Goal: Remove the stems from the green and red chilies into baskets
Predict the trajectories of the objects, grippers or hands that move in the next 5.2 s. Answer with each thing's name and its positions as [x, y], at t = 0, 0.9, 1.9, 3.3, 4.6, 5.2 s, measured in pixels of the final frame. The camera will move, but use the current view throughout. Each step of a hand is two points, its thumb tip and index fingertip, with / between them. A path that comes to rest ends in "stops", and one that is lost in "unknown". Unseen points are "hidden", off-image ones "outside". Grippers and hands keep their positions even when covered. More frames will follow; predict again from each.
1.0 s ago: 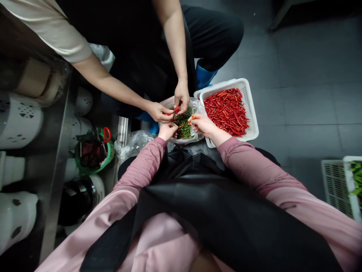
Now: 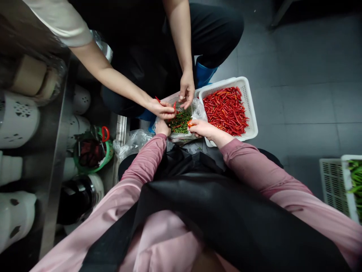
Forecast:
handful of red chilies: [191, 125] [192, 122] [190, 111] [189, 113] [199, 114] [190, 113]
bunch of red chilies with green stems: hidden [171, 117] [180, 115] stops
left hand: [172, 126]/[168, 118] [172, 124]/[171, 118] [180, 121]/[178, 117] [183, 118]/[182, 114] [179, 115]/[179, 119] [180, 116]/[180, 117]
right hand: [188, 130]/[189, 130] [189, 126]/[190, 126] [180, 107]/[186, 110] [180, 109]/[186, 110] [191, 106]/[196, 109] [184, 106]/[188, 107]

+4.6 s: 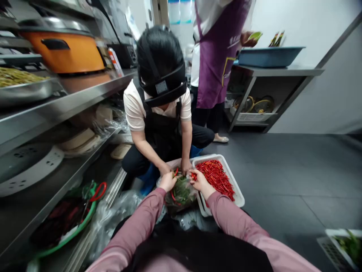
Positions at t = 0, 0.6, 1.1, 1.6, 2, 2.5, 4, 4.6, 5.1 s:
handful of red chilies: [193, 177] [186, 176] [181, 174] [183, 186] [181, 183] [184, 182] [189, 173] [187, 182] [186, 184]
left hand: [177, 177]/[176, 180] [177, 178]/[177, 179] [175, 176]/[175, 179] [176, 169]/[176, 173] [177, 168]/[176, 173] unknown
right hand: [187, 170]/[190, 173] [182, 170]/[184, 171] [177, 173]/[180, 171] [175, 179]/[178, 181] [173, 181]/[177, 183] [176, 178]/[180, 181] [182, 170]/[186, 173] [180, 176]/[181, 177] [179, 178]/[181, 180]

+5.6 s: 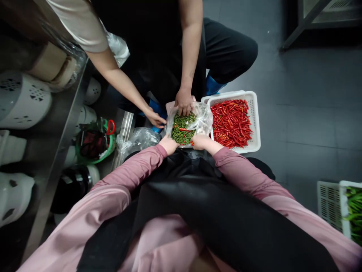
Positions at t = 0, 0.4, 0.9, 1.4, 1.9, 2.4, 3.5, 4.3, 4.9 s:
clear plastic bag of chilies and stems: [188, 126] [186, 123] [188, 123] [188, 125] [188, 129] [188, 129] [187, 125] [181, 126] [180, 125]
handful of red chilies: [192, 144] [198, 140] [201, 137] [200, 140] [199, 126] [194, 123] hidden hidden hidden
left hand: [176, 146]/[181, 148] [185, 134]/[186, 134] [190, 134]/[189, 131] [193, 132]/[192, 133] [190, 122]/[188, 124] [194, 116]/[187, 121] [181, 151]/[179, 145] [169, 150]/[174, 149] [172, 155]/[170, 153]
right hand: [196, 147]/[193, 145] [200, 147]/[198, 145] [200, 143]/[201, 139] [202, 145]/[201, 141] [192, 127]/[194, 128] [189, 125]/[190, 124] [214, 117]/[225, 107] [190, 130]/[188, 132] [173, 139]/[168, 139]

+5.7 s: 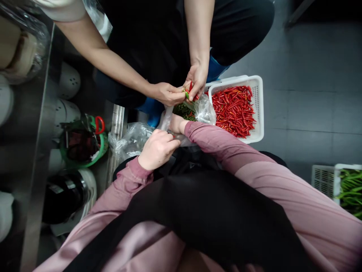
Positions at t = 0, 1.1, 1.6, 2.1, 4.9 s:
clear plastic bag of chilies and stems: [188, 117] [185, 122] [186, 125] [185, 125] [191, 125]
left hand: [177, 145]/[177, 146] [174, 140]/[167, 141] [172, 151]/[168, 149] [170, 152]/[168, 150] unknown

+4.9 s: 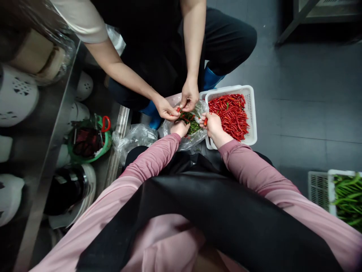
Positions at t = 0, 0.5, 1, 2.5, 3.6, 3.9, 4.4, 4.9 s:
small handful of red chilies: [205, 121] [206, 124] [198, 120] [196, 123] [196, 120] [197, 120] [194, 125] [199, 125]
right hand: [204, 113]/[202, 115] [202, 119]/[202, 119] [190, 119]/[193, 122] [192, 126]/[192, 127] [193, 126]/[192, 124] [192, 125]/[192, 118] [188, 120]/[193, 122] [194, 119]/[194, 118]

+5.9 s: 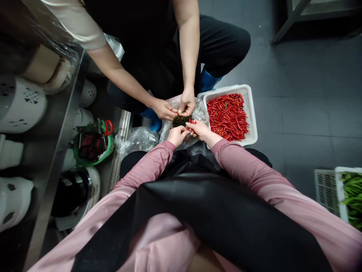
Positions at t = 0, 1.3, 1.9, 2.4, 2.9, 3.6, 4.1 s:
left hand: [188, 131]/[187, 134] [175, 119]/[174, 121] [183, 122]/[178, 130] unknown
right hand: [184, 123]/[189, 126] [188, 123]/[190, 124] [184, 134]/[188, 133] [188, 129]/[189, 132] [188, 128]/[190, 128] [180, 134]/[186, 136] [216, 116]/[232, 108]

